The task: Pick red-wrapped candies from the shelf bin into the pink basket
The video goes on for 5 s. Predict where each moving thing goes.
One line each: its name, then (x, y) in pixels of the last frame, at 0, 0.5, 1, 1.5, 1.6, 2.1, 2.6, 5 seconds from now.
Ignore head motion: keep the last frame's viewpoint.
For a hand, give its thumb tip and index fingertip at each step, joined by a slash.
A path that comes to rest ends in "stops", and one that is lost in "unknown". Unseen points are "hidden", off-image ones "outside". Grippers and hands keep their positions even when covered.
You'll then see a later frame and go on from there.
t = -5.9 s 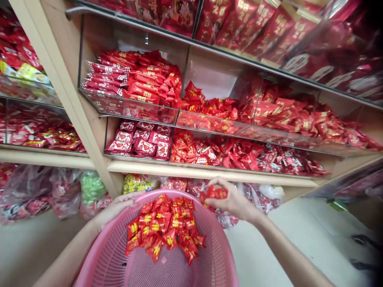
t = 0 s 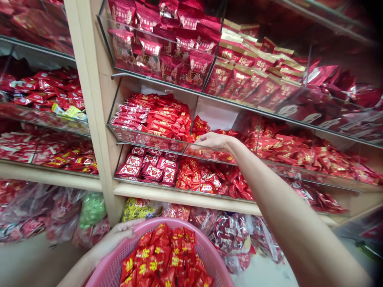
pink plastic basket: (160, 267) (156, 285) outside outside outside outside (154, 278) hidden
red-wrapped candy: hidden (214, 127) (195, 243) hidden hidden hidden hidden hidden
right hand: (190, 149)/(199, 150) (217, 132)/(214, 135) (192, 249)/(197, 243) (204, 253)/(204, 242) (204, 253)/(204, 244) (177, 258)/(180, 249) (179, 271)/(182, 250) (191, 150)/(190, 142)

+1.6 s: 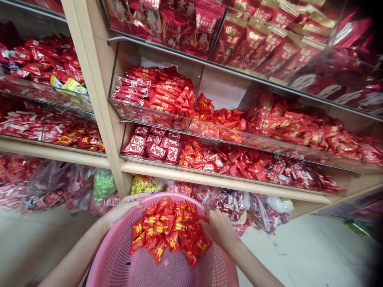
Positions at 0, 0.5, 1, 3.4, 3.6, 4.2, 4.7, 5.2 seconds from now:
pink plastic basket: (163, 248) (162, 247) (160, 236) hidden (171, 210) (167, 222) (163, 244) (163, 242)
handful of red-wrapped candies: hidden hidden hidden (195, 110) (197, 111) (196, 114) (236, 114) (166, 206)
right hand: (204, 219)/(204, 213) (179, 222)/(183, 216) (181, 232)/(185, 217) (193, 128)/(192, 121) (192, 128)/(199, 123) (193, 124)/(198, 125) (230, 116)/(230, 119) (165, 214)/(168, 206)

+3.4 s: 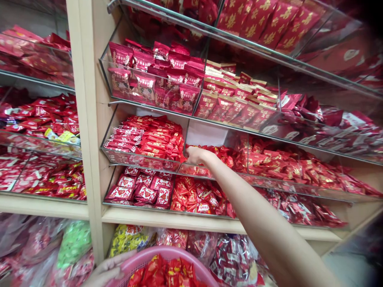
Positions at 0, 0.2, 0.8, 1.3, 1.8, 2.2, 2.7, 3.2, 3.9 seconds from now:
pink plastic basket: hidden (162, 279) outside outside outside outside outside outside outside
handful of red-wrapped candies: (186, 151) (188, 153) (188, 155) (223, 160) (156, 277) hidden hidden hidden hidden
right hand: (186, 169)/(185, 161) (184, 170)/(191, 164) (185, 166)/(190, 166) (218, 162)/(218, 163) outside/(157, 276) outside/(138, 286) outside/(180, 276) outside/(174, 273) outside

